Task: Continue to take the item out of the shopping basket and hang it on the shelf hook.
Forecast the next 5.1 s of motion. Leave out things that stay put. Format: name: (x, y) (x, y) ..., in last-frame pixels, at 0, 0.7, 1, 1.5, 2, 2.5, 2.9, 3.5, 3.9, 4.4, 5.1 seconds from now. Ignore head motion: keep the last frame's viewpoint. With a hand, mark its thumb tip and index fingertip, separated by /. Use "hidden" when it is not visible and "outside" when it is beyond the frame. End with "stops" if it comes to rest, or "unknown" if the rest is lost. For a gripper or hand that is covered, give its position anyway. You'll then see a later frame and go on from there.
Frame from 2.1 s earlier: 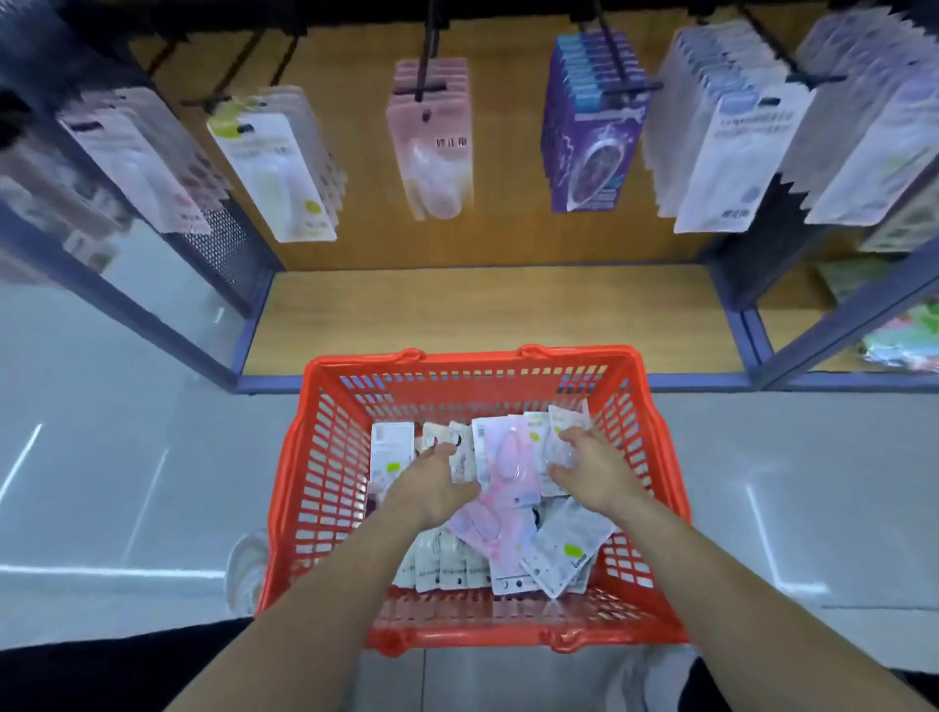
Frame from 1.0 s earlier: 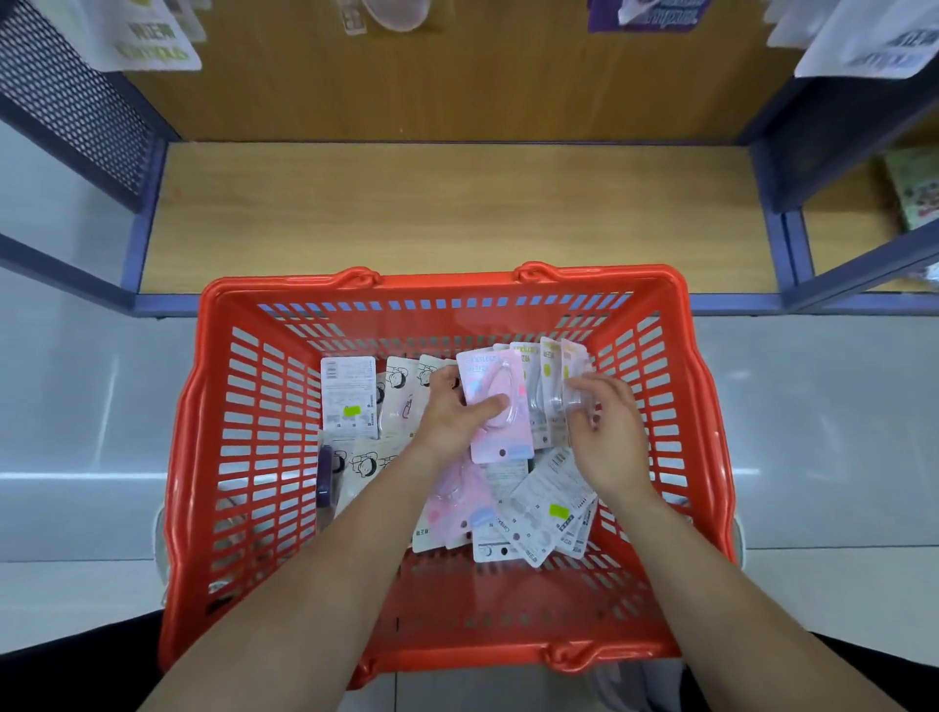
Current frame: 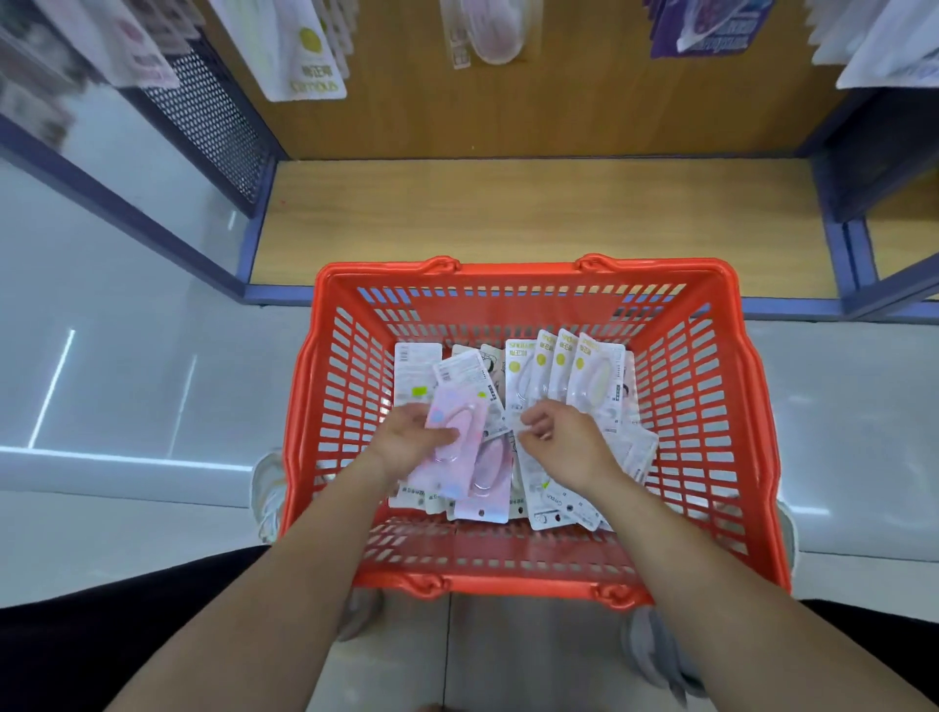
pink correction tape pack: (452, 439) (463, 469) (442, 457) (563, 395) (567, 381) (588, 392) (598, 396) (586, 353) (611, 507) (589, 436) (447, 148)
pink correction tape pack: (487, 479) (489, 487) (479, 458) (608, 372) (607, 350) (628, 361) (641, 367) (626, 367) (625, 625) (619, 498) (393, 147)
pink correction tape pack: (469, 379) (469, 379) (469, 379) (468, 403) (477, 388) (516, 404) (511, 394) (519, 356) (599, 486) (646, 351) (613, 232)
left hand: (457, 436)/(446, 427) (469, 452)/(466, 447) (451, 440)/(426, 413) (449, 397)/(426, 393) (482, 394)/(463, 399) (524, 418)/(502, 393) (522, 409)/(496, 390) (533, 337)/(493, 276) (580, 396)/(545, 196) (580, 399)/(531, 302) (522, 210)/(437, 150)
right hand: (521, 433)/(520, 422) (535, 453)/(535, 442) (468, 434)/(478, 446) (570, 376)/(572, 373) (577, 368)/(578, 361) (598, 378)/(598, 369) (606, 380)/(605, 370) (570, 286)/(557, 283) (579, 294)/(608, 249) (621, 306)/(612, 244) (550, 273)/(558, 196)

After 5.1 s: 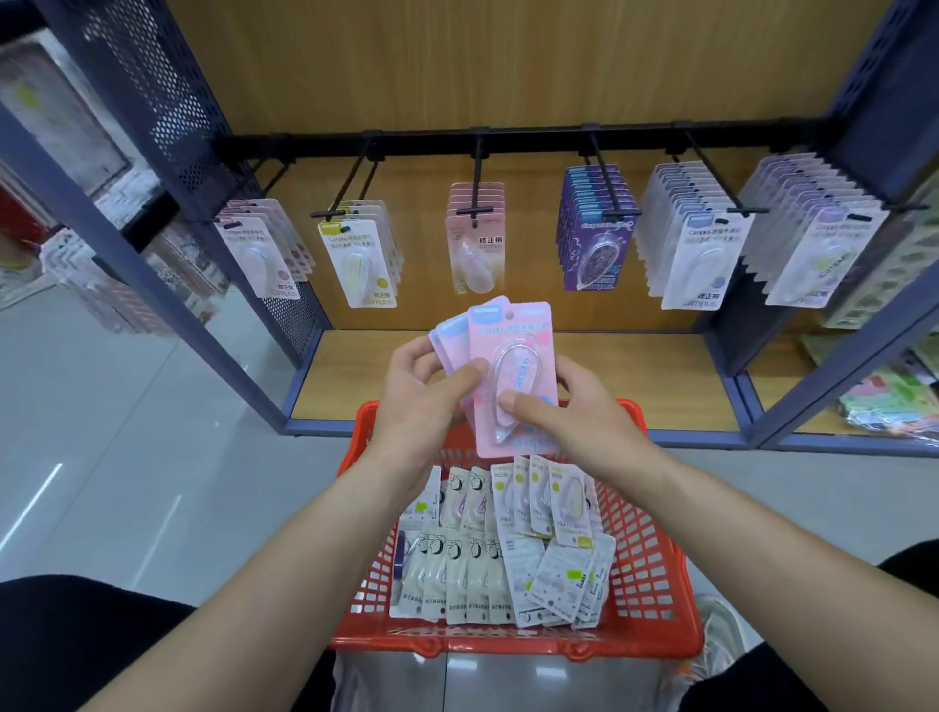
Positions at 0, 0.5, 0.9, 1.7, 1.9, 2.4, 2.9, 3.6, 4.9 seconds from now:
pink correction tape pack: (461, 349) (479, 293) (523, 143) outside outside outside outside outside outside
pink correction tape pack: (442, 349) (438, 295) (450, 157) outside outside (432, 7) outside outside outside
pink correction tape pack: (514, 379) (542, 309) (634, 124) outside outside outside hidden hidden hidden
left hand: (491, 370)/(453, 343) (504, 316)/(476, 260) (531, 146)/(494, 109) outside outside outside outside outside (468, 91)/(451, 36)
right hand: (503, 397)/(507, 364) (532, 330)/(552, 302) (607, 170)/(609, 135) outside outside outside outside outside (604, 36)/(637, 14)

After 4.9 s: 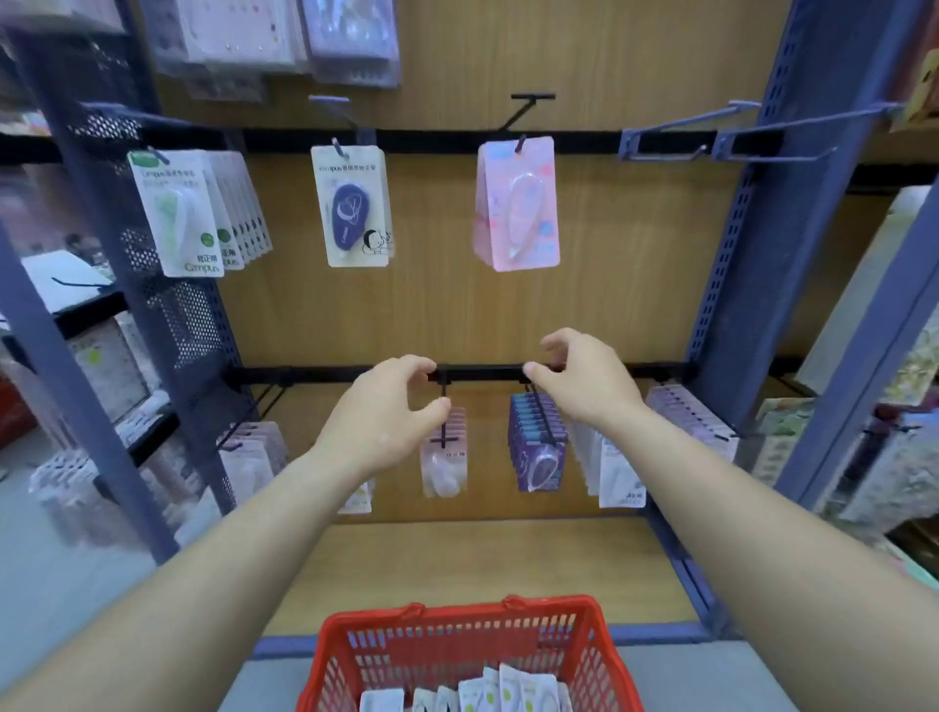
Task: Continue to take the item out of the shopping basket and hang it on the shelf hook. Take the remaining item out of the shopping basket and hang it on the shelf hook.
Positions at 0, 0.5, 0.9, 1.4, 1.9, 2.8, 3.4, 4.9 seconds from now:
white and yellow correction tape pack: outside outside outside outside outside outside (466, 707) (452, 580)
white and yellow correction tape pack: hidden outside outside (499, 711) outside outside hidden (405, 579)
white and yellow correction tape pack: hidden outside outside (485, 702) outside hidden hidden (390, 580)
left hand: (445, 396)/(433, 360) outside/(441, 696) outside outside/(469, 703) outside/(472, 705) outside/(457, 704) outside/(458, 664) (442, 575)/(407, 559)
right hand: (526, 362)/(544, 344) (557, 691)/(567, 679) outside outside outside/(523, 700) (517, 704)/(526, 685) (472, 707)/(470, 654) (445, 593)/(443, 573)

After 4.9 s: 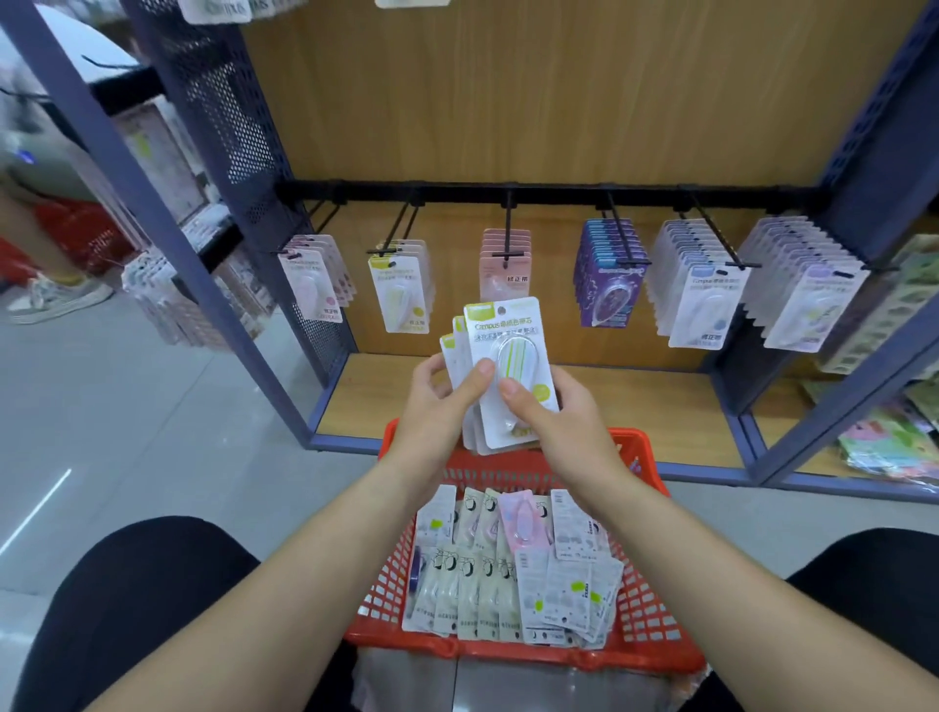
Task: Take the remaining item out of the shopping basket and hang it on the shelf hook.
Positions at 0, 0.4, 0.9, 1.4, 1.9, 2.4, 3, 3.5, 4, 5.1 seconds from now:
white and yellow correction tape pack: (512, 370) (443, 342) (402, 331) (395, 299) (389, 291) (389, 291) hidden hidden hidden hidden
white and yellow correction tape pack: (464, 367) (391, 337) (331, 352) (305, 349) (308, 347) (321, 340) (379, 297) (378, 276) (378, 276) hidden
white and yellow correction tape pack: (449, 364) (372, 341) (294, 337) (269, 339) (273, 338) (286, 338) (300, 354) (324, 343) (395, 325) (382, 304)
white and yellow correction tape pack: hidden hidden hidden hidden hidden hidden (338, 358) (361, 339) (453, 342) (458, 338)
left hand: (502, 365)/(466, 357) (423, 345)/(400, 324) (344, 339)/(329, 324) (314, 345)/(305, 330) (318, 343)/(306, 326) (327, 341)/(312, 327) (312, 351)/(294, 323) (337, 342)/(321, 326) (403, 333)/(393, 328) (384, 312)/(382, 307)
right hand: (504, 383)/(502, 368) (440, 354)/(444, 343) (410, 344)/(416, 341) (403, 312)/(411, 306) (404, 320)/(431, 320) (347, 358)/(355, 358) (401, 310)/(408, 305) (398, 317)/(419, 312) (447, 327)/(447, 322) (457, 325)/(459, 325)

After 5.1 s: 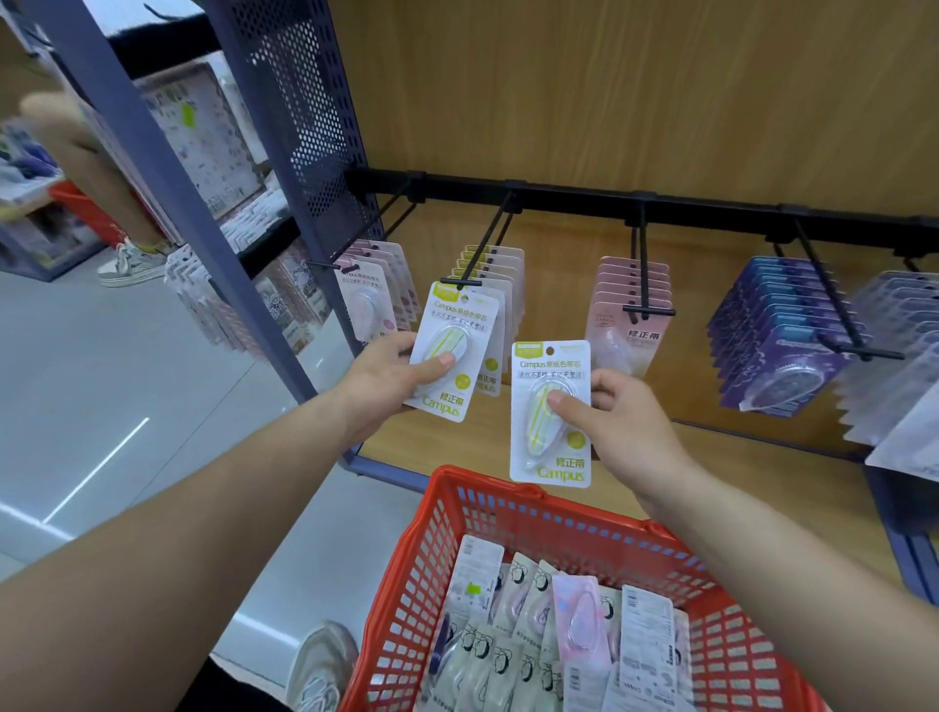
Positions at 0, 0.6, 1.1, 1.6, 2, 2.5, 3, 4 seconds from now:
white and yellow correction tape pack: (452, 351) (461, 337) (474, 320) hidden hidden hidden hidden hidden
white and yellow correction tape pack: (550, 413) (548, 413) (521, 402) (452, 349) (454, 340) (454, 340) (473, 325) (473, 325)
left hand: (453, 359)/(452, 350) (460, 341)/(445, 334) (515, 414)/(509, 390) (454, 351)/(455, 316) (455, 339)/(462, 297) (456, 336)/(462, 303) (463, 374)/(438, 349) (536, 633)/(511, 600)
right hand: (553, 395)/(554, 394) (550, 392)/(551, 392) (526, 395)/(535, 386) (532, 417)/(550, 391) (531, 427)/(542, 402) (532, 439)/(541, 420) (565, 488)/(576, 467) (612, 654)/(619, 627)

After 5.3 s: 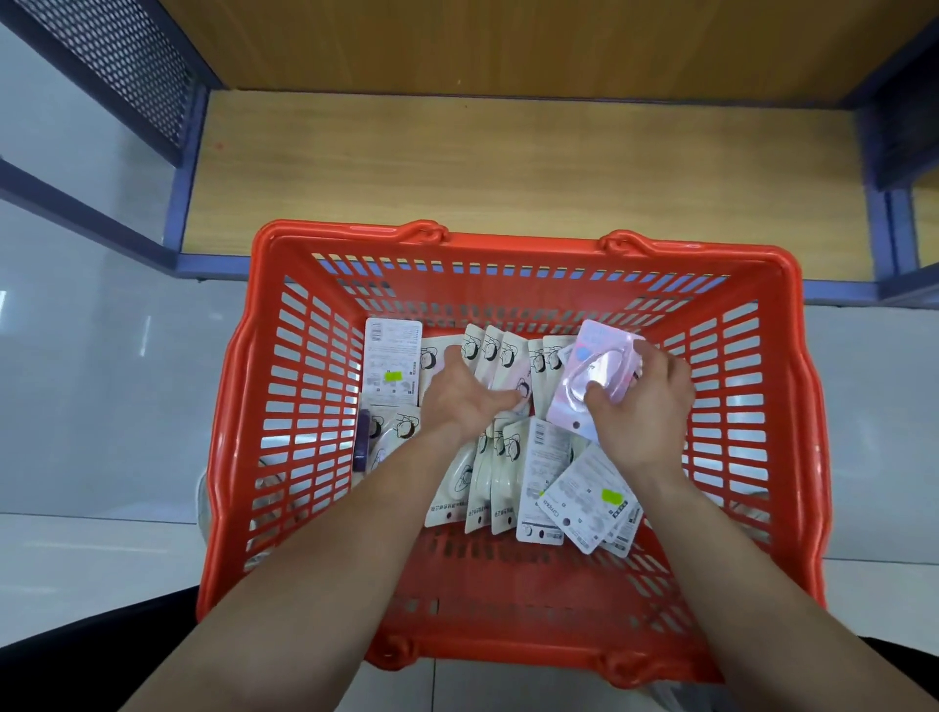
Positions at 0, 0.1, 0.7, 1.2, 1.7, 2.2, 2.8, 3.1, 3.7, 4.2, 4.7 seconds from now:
pink correction tape pack: (596, 379) (594, 379) (632, 485) (632, 485) (632, 485) (632, 485) (632, 485) (632, 485) (632, 485) hidden hidden
cream cartoon correction tape pack: (509, 374) (500, 371) (491, 420) hidden hidden hidden hidden hidden hidden hidden hidden
bunch of cream cartoon correction tape packs: (478, 360) (464, 354) (418, 375) hidden hidden hidden hidden hidden hidden hidden hidden
left hand: (521, 391)/(463, 356) (511, 386)/(451, 351) (475, 448)/(457, 384) unknown
right hand: (594, 387)/(637, 347) (598, 383)/(640, 344) (474, 390)/(506, 296) unknown

